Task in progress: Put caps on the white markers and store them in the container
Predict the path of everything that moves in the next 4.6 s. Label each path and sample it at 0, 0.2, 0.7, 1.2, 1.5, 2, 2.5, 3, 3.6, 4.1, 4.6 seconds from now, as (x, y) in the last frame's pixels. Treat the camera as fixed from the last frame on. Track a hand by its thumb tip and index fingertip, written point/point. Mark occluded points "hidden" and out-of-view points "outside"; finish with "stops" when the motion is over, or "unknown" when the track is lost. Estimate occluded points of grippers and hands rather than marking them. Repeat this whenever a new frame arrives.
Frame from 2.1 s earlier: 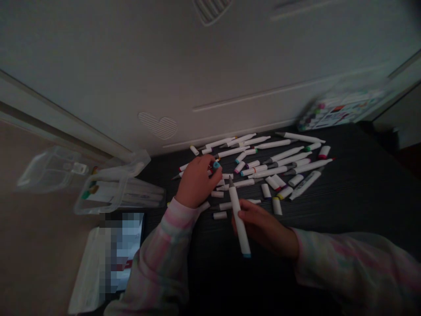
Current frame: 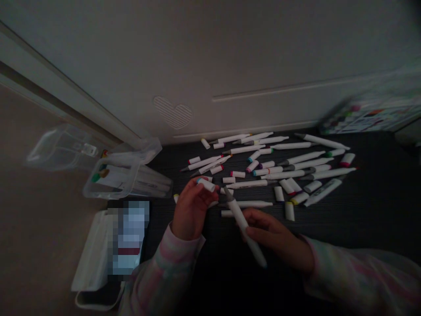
white marker with blue end: (245, 227) (247, 228) (248, 228) (244, 235) (243, 235) (237, 237) (241, 247) (241, 244) (240, 249) (233, 246) (234, 247)
white marker cap with blue top: (206, 184) (206, 184) (207, 184) (212, 185) (220, 196) (233, 229) (241, 248) (245, 250) (242, 256) (229, 250) (230, 253)
left hand: (203, 185)/(206, 180) (204, 184)/(206, 180) (205, 184)/(207, 181) (210, 185)/(211, 178) (219, 194)/(222, 184) (229, 228)/(249, 228) (246, 249)/(260, 269) (249, 247)/(259, 259) (248, 266)/(258, 267) (225, 247)/(245, 259) (226, 254)/(253, 249)
right hand: (243, 231)/(239, 228) (244, 225)/(235, 222) (245, 222)/(236, 217) (242, 237)/(236, 231) (241, 239)/(234, 233) (241, 251)/(239, 246) (240, 243)/(239, 239) (237, 246)/(241, 245) (236, 247)/(234, 241) (238, 241)/(242, 238) (238, 241)/(240, 239)

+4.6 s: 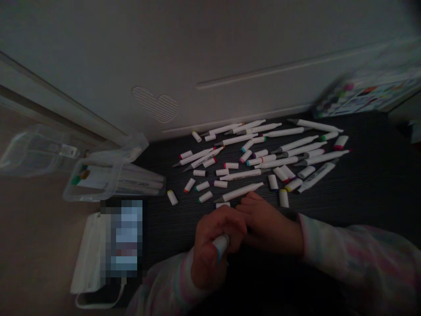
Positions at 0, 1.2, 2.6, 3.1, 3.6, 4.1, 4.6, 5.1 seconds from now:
white marker with blue end: (224, 241) (236, 245) (228, 244) stops
white marker cap with blue top: (220, 247) (238, 253) (227, 251) stops
left hand: (213, 249)/(244, 240) (241, 267)/(260, 255) (222, 260)/(245, 252) (219, 262)/(246, 250) (222, 281)/(252, 250) (218, 280)/(252, 251) (214, 278)/(252, 250) (212, 276)/(252, 248)

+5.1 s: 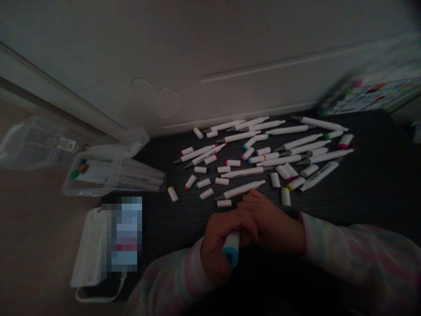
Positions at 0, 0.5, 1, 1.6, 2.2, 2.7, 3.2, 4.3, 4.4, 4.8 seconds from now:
left hand: (215, 273)/(254, 246) (214, 272)/(254, 248) (218, 266)/(255, 247) (219, 268)/(254, 248) (223, 265)/(255, 249) (222, 265)/(255, 248) (221, 261)/(254, 248) stops

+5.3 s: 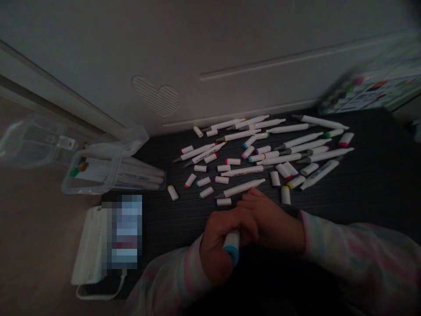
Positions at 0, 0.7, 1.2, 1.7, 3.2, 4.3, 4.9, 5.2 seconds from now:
white marker with blue end: (233, 238) (232, 239) (232, 240) (232, 240) (231, 239) (223, 243) (222, 241) (224, 231)
white marker cap with blue top: (231, 248) (231, 250) (230, 250) (230, 249) (229, 248) (218, 250) (216, 247) (217, 234)
left hand: (221, 262)/(253, 247) (223, 263)/(252, 250) (223, 262)/(253, 250) (221, 261)/(252, 249) (222, 257)/(251, 248) (208, 251)/(244, 253) (207, 246)/(242, 251) (206, 231)/(242, 238)

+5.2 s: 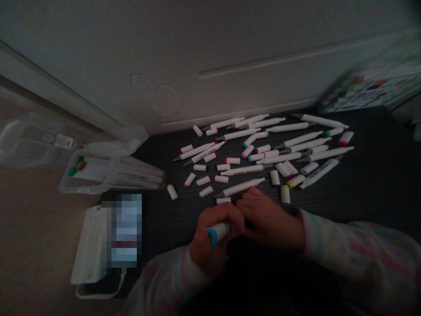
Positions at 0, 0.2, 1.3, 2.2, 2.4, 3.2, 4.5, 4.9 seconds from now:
white marker cap with blue top: (216, 233) (219, 232) (221, 229) (221, 229) (222, 230) (226, 232) stops
left hand: (205, 231)/(242, 237) (201, 233)/(243, 236) (205, 230)/(246, 237) (195, 219)/(246, 235) (201, 220)/(246, 235) (209, 225)/(246, 235) (212, 228)/(245, 237) (212, 230)/(245, 237)

